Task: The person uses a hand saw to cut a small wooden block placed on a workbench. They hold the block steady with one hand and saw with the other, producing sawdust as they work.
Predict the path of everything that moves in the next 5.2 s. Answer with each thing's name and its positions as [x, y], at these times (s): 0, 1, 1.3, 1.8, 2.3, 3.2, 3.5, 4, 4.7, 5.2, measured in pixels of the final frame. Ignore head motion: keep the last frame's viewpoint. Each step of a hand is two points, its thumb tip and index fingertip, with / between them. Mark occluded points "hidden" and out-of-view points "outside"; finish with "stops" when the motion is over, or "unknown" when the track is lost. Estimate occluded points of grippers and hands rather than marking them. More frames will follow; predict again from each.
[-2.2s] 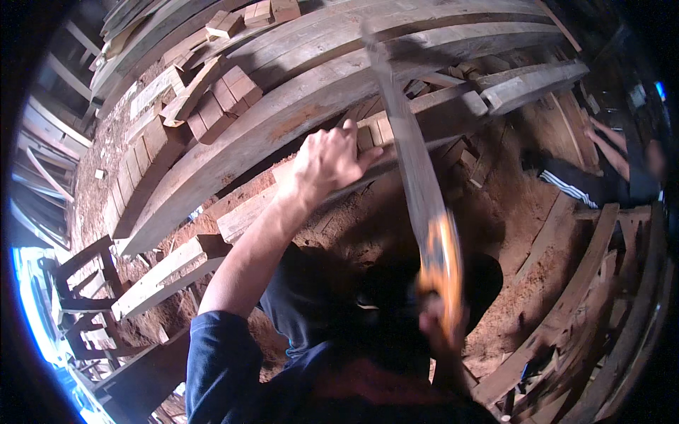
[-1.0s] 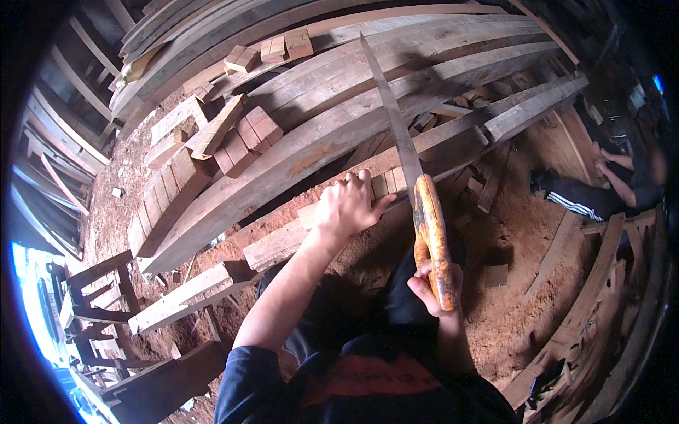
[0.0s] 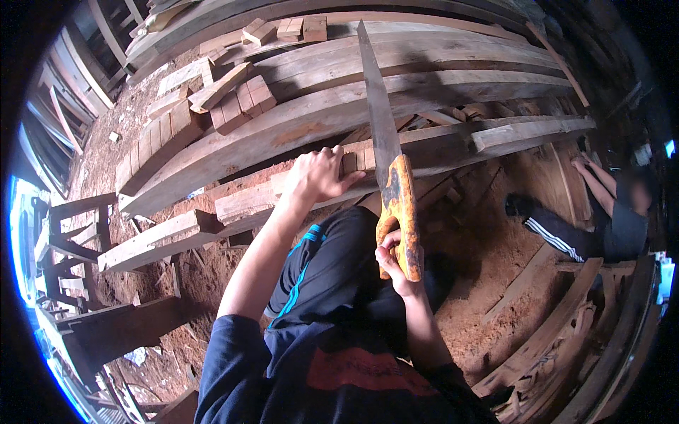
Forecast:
left hand: [363, 174]/[332, 151] [364, 175]/[334, 154] [348, 154]/[328, 116] unknown

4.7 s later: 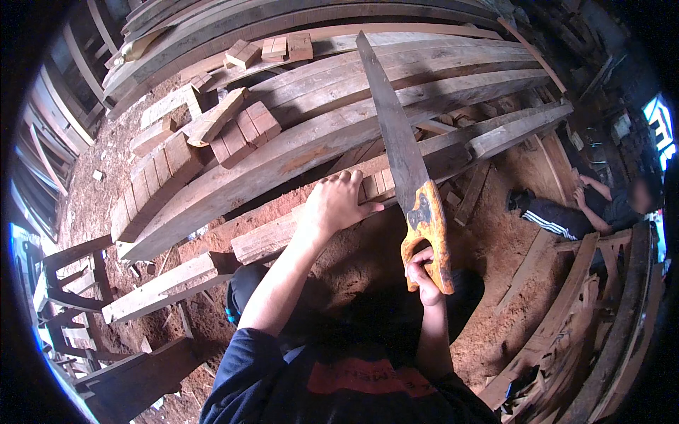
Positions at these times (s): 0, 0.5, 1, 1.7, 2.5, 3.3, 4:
wooden block with saw kerfs: [348, 194] [348, 194] [348, 194] [348, 198] [329, 211] [329, 211] [349, 198]
left hand: [382, 208]/[353, 179] [381, 207]/[354, 176] [382, 207]/[353, 177] [385, 207]/[357, 182] [360, 412]/[461, 319] outside [381, 222]/[358, 174]

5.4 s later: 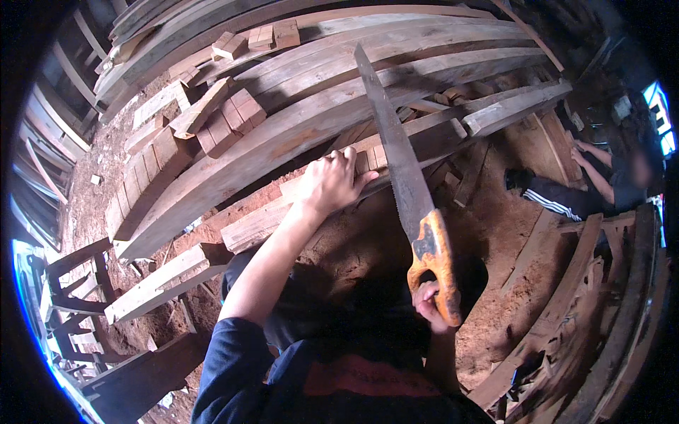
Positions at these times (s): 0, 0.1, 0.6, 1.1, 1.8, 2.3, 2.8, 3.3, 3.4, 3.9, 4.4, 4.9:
hand saw with orange handle: [412, 196] [413, 197] [414, 198] [418, 195] [410, 190] [417, 227] [427, 227] [410, 188] [410, 182] [417, 212] [417, 226] [415, 223]
left hand: [377, 174]/[344, 149] [379, 174]/[347, 149] [379, 174]/[352, 157] [378, 177]/[357, 162] [378, 171]/[353, 160] [378, 167]/[354, 156] [385, 174]/[360, 162] [384, 183]/[361, 168] [384, 176]/[361, 163] stops
right hand: [414, 306]/[426, 295] [415, 310]/[424, 297] [411, 301]/[420, 296] [418, 309]/[423, 302] [413, 281]/[419, 278] [418, 326]/[423, 322] [423, 316]/[428, 311] [411, 280]/[413, 278] [409, 270]/[411, 268] [411, 313]/[420, 308] [419, 329]/[432, 324] [420, 318]/[424, 322]

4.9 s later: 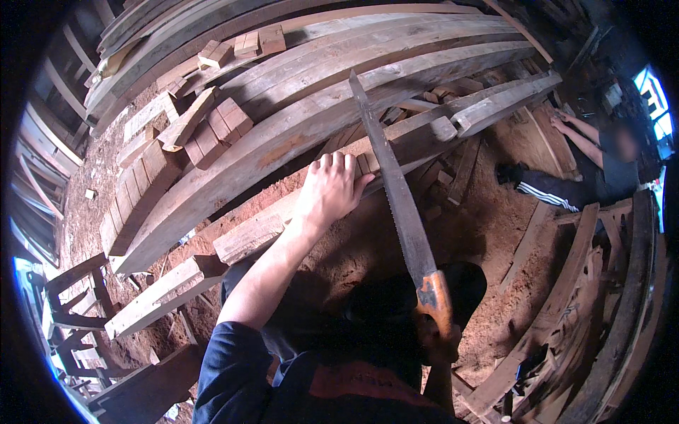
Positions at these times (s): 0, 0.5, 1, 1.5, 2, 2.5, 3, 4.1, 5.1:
hand saw with orange handle: [408, 225] [409, 223] [413, 235] [417, 233] [418, 240] [413, 241] [405, 228] [389, 177] [397, 223]
wooden block with saw kerfs: [330, 180] [330, 178] [326, 180] [328, 177] [328, 179] [328, 178] [323, 179] [321, 182] [316, 180]
left hand: [370, 176]/[345, 165] [369, 176]/[344, 162] [370, 175]/[343, 160] [373, 173]/[345, 160] [370, 177]/[343, 156] [364, 182]/[338, 153] [360, 184]/[330, 157] [359, 182]/[335, 160] [352, 178]/[328, 156]
right hand: [418, 320]/[423, 323] [417, 322]/[423, 327] [418, 339]/[426, 332] [416, 342]/[423, 334] [423, 353]/[432, 335] [434, 363]/[422, 325] [412, 340]/[422, 330] [387, 270]/[401, 268] [402, 335]/[415, 336]

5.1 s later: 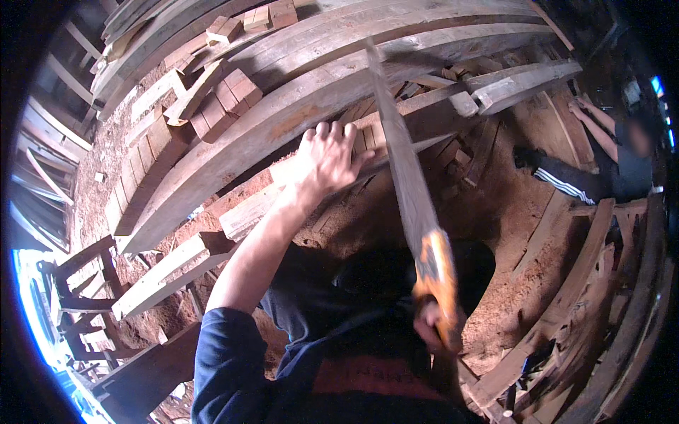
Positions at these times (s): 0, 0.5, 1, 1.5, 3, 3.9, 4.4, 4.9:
hand saw with orange handle: [416, 201] [426, 211] [423, 205] [438, 202] [417, 199] [413, 186] stops
wooden block with saw kerfs: [331, 153] [335, 162] [337, 156] [342, 161] [336, 157] [333, 150] stops
left hand: [370, 152]/[345, 127] [376, 160]/[350, 140] [375, 157]/[351, 139] [381, 160]/[358, 143] [381, 174]/[339, 129] [377, 171]/[342, 126] stops
right hand: [414, 321]/[427, 322] [422, 338]/[430, 335] [419, 323]/[432, 318] [437, 326]/[455, 317] [424, 320]/[434, 313] [417, 311]/[429, 305] stops

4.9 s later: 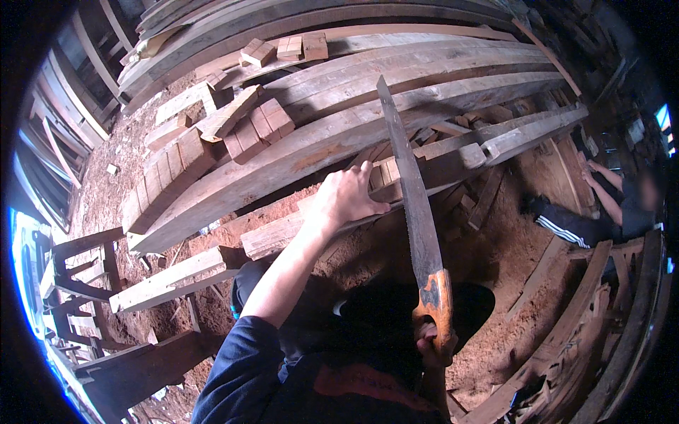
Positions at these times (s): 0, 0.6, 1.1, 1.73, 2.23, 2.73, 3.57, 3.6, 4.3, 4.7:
hand saw with orange handle: [421, 228] [421, 227] [420, 227] [426, 225] [423, 228] [482, 215] [467, 219] stops
wooden block with saw kerfs: [351, 187] [352, 186] [352, 186] [353, 186] [352, 187] [369, 193] stops
left hand: [390, 210]/[363, 167] [387, 211]/[360, 171] [387, 210]/[362, 168] [386, 209]/[364, 167] [386, 209]/[363, 170] [389, 206]/[373, 177] [382, 196]/[369, 185] [384, 198]/[370, 188] [383, 203]/[363, 179] [381, 200]/[377, 177]
right hand: [413, 340]/[426, 333] [415, 341]/[425, 337] [414, 342]/[426, 335] [420, 343]/[433, 334] [425, 344]/[436, 338] [449, 349]/[456, 343] stops

